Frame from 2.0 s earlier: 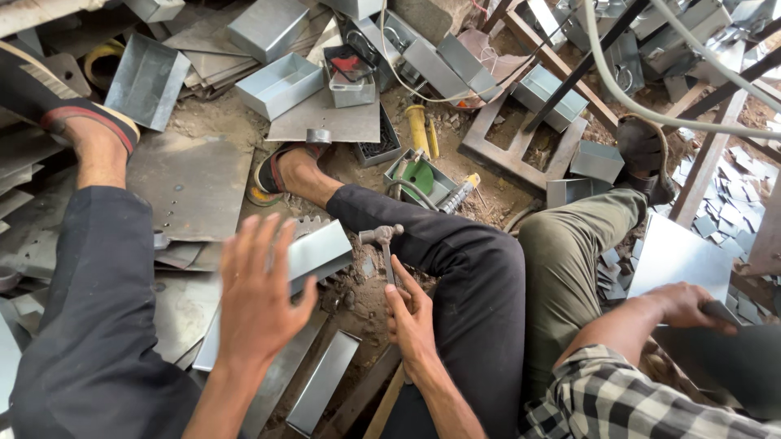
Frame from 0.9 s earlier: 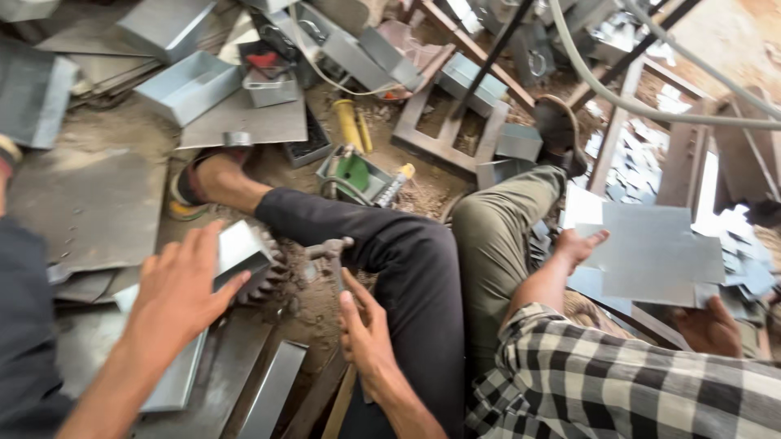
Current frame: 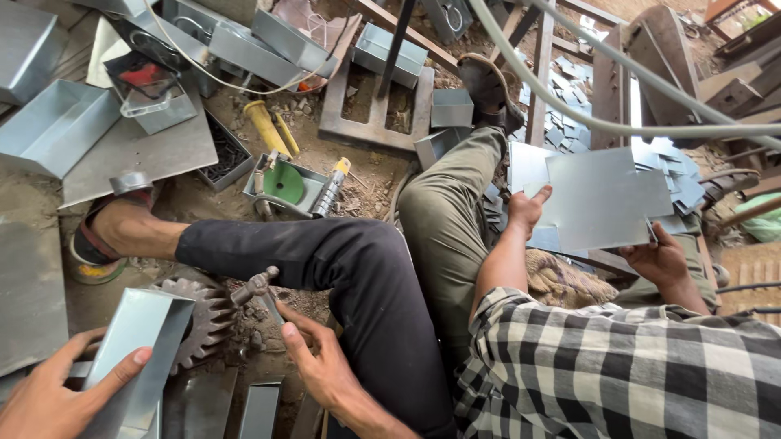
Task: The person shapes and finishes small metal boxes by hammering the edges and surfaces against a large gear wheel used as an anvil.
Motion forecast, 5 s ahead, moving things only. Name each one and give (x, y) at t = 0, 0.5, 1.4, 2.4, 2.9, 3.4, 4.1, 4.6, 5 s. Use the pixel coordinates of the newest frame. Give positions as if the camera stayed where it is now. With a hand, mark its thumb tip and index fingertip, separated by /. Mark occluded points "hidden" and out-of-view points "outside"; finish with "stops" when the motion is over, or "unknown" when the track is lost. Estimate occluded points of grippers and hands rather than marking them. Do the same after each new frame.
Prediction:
ball-peen hammer: (273, 310) (274, 311) (504, 201) (504, 190) (232, 324) (233, 329) (234, 328) (230, 328) (242, 313)
small galvanized metal box: (137, 351) (153, 356) (157, 350) (144, 357) (141, 357) (141, 354) (136, 354) (133, 350) (149, 357)
left hand: (146, 354)/(105, 343) (164, 348)/(133, 323) (165, 334)/(142, 314) (152, 340)/(119, 321) (144, 333)/(138, 328) (140, 333)/(143, 328) (127, 331)/(118, 328) (109, 328)/(119, 325) (129, 334)/(137, 334)
right hand: (286, 323)/(282, 301) (285, 326)/(282, 301) (502, 205)/(496, 187) (494, 174)/(479, 173) (237, 346)/(237, 317) (243, 353)/(243, 328) (243, 351)/(240, 327) (240, 351)/(235, 324) (244, 341)/(243, 319)

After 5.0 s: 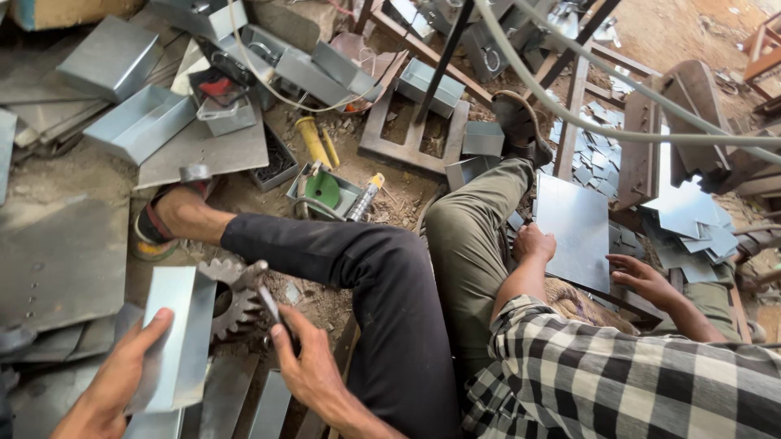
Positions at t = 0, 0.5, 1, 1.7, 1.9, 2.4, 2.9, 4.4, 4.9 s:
ball-peen hammer: (270, 305) (209, 244) (143, 252) (156, 290) (181, 252) (283, 312) (277, 313) (278, 281) (254, 301)
small galvanized metal box: (177, 338) (167, 348) (176, 349) (179, 347) (178, 344) (163, 353) (114, 325) (157, 342) (154, 360)
left hand: (165, 313)/(167, 316) (157, 327)/(168, 312) (166, 328)/(174, 315) (170, 327)/(182, 308) (166, 322)/(173, 314) (153, 331)/(153, 311) (21, 348)/(101, 304) (79, 320)/(138, 301) (88, 334)/(137, 324)
right hand: (270, 330)/(268, 312) (249, 304)/(221, 250) (206, 307)/(162, 253) (205, 307)/(160, 264) (235, 295)/(196, 249) (287, 344)/(288, 301) (282, 339)/(283, 298) (238, 350)/(275, 315) (206, 372)/(244, 350)

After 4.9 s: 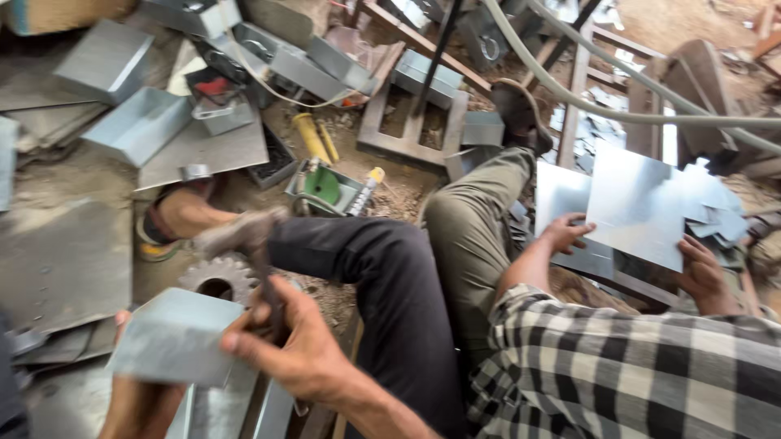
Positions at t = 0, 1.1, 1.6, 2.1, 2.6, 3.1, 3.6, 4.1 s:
ball-peen hammer: (266, 278) (295, 301) (251, 322) (255, 278) (327, 237) (301, 263) (326, 293) (271, 247)
small galvanized metal box: (177, 338) (165, 308) (180, 299) (183, 298) (186, 299) (172, 314) (124, 333) (177, 312)
left hand: (115, 316)/(161, 308) (210, 333)/(105, 282) (222, 336)/(124, 277) (224, 334)/(132, 276) (226, 335)/(130, 282) (216, 345)/(117, 291) (199, 356)/(101, 349) (217, 356)/(129, 284)
right hand: (223, 345)/(259, 325) (303, 327)/(300, 303) (278, 355)/(248, 311) (286, 329)/(261, 273) (315, 301)/(327, 229) (310, 296)/(309, 238) (332, 322)/(335, 276) (297, 282)/(280, 237)

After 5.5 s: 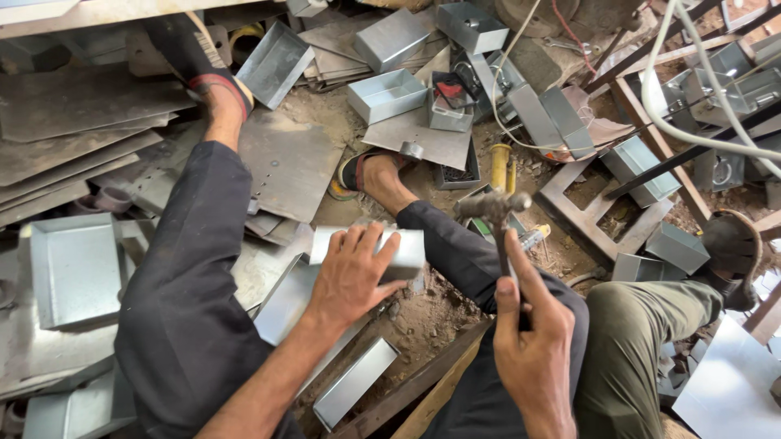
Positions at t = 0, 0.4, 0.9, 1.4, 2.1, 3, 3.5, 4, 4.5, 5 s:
ball-peen hammer: (502, 246) (537, 251) (481, 226) (536, 221) (469, 238) (478, 261) (485, 289) (562, 286) (433, 282) (417, 248)
small galvanized metal box: (369, 251) (369, 248) (370, 250) (369, 248) (367, 249) (371, 263) (377, 246) (359, 216) (354, 212) (353, 213)
left hand: (401, 293)/(400, 223) (389, 268)/(369, 234) (387, 270)/(370, 237) (387, 269)/(369, 237) (384, 269)/(365, 239) (393, 288)/(380, 226) (399, 270)/(354, 200) (391, 248)/(338, 200) (388, 241)/(330, 193) (385, 243)/(330, 195)
right hand: (503, 275)/(515, 233) (530, 292)/(552, 250) (480, 280)/(488, 233) (525, 280)/(544, 228) (467, 284)/(479, 238) (473, 291)/(490, 247) (485, 322)/(495, 275) (538, 318)/(579, 274) (448, 322)/(443, 273) (428, 278)/(428, 236)

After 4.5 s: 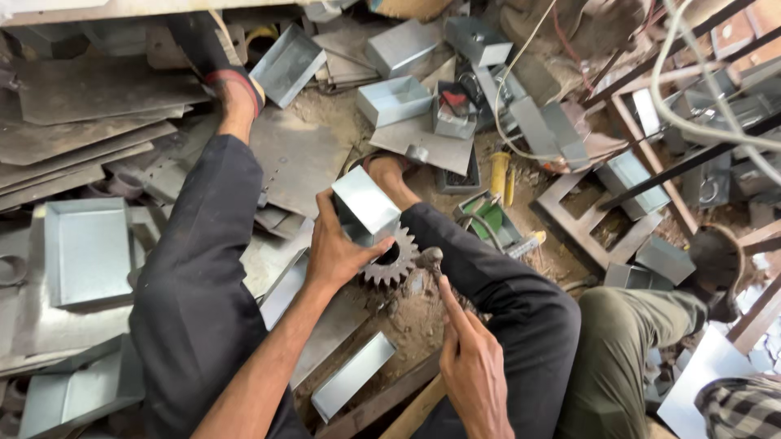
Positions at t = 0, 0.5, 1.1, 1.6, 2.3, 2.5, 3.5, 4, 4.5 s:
ball-peen hammer: (438, 278) (426, 241) (450, 309) (446, 290) (409, 179) (444, 140) (518, 229) (467, 236) (440, 240)
small galvanized metal box: (364, 209) (362, 210) (365, 222) (383, 229) (387, 226) (387, 226) (365, 236) (368, 237) (362, 239)
left hand: (395, 238)/(342, 189) (392, 240)/(341, 191) (386, 255)/(352, 205) (399, 271)/(365, 196) (399, 275)/(371, 195) (400, 272)/(373, 193) (373, 227)/(378, 225) (376, 227)/(379, 225) (370, 231)/(374, 226)
right hand: (452, 317)/(448, 269) (435, 272)/(438, 230) (442, 326)/(459, 299) (446, 307)/(458, 276) (446, 206)/(418, 160) (457, 198)/(448, 145) (511, 276)/(522, 235) (469, 278)/(476, 233) (444, 272)/(447, 228)

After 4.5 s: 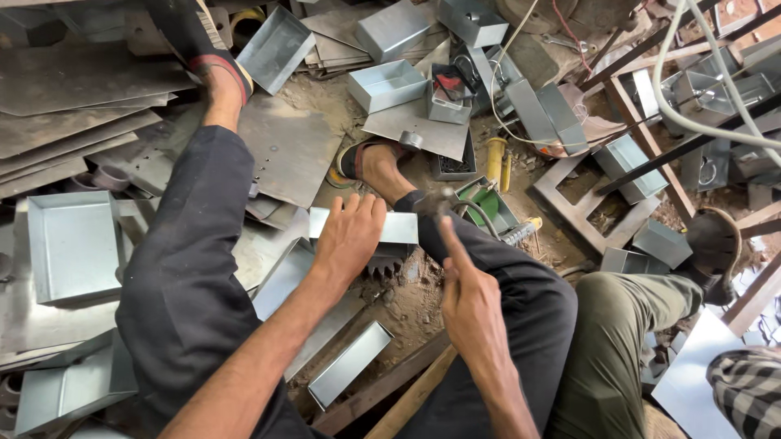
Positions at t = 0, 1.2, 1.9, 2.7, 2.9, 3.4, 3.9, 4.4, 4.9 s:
ball-peen hammer: (443, 229) (467, 310) (473, 272) (452, 308) (471, 303) (428, 240) (452, 246) (408, 238) (406, 243)
small galvanized metal box: (364, 229) (373, 235) (380, 210) (367, 209) (364, 245) (378, 250) (371, 215) stops
left hand: (372, 220)/(376, 215) (403, 248)/(386, 218) (404, 255)/(361, 181) (390, 248)/(334, 177) (370, 238)/(334, 189) (351, 208)/(350, 194) (354, 242)/(391, 165) (345, 244)/(390, 171) (347, 248)/(390, 177)
right hand: (448, 261)/(450, 216) (455, 336)/(481, 302) (471, 304)/(482, 259) (446, 333)/(464, 306) (437, 328)/(455, 298) (380, 261)/(407, 235) (449, 263)/(461, 233) (415, 269)/(411, 228) (413, 278)/(412, 236)

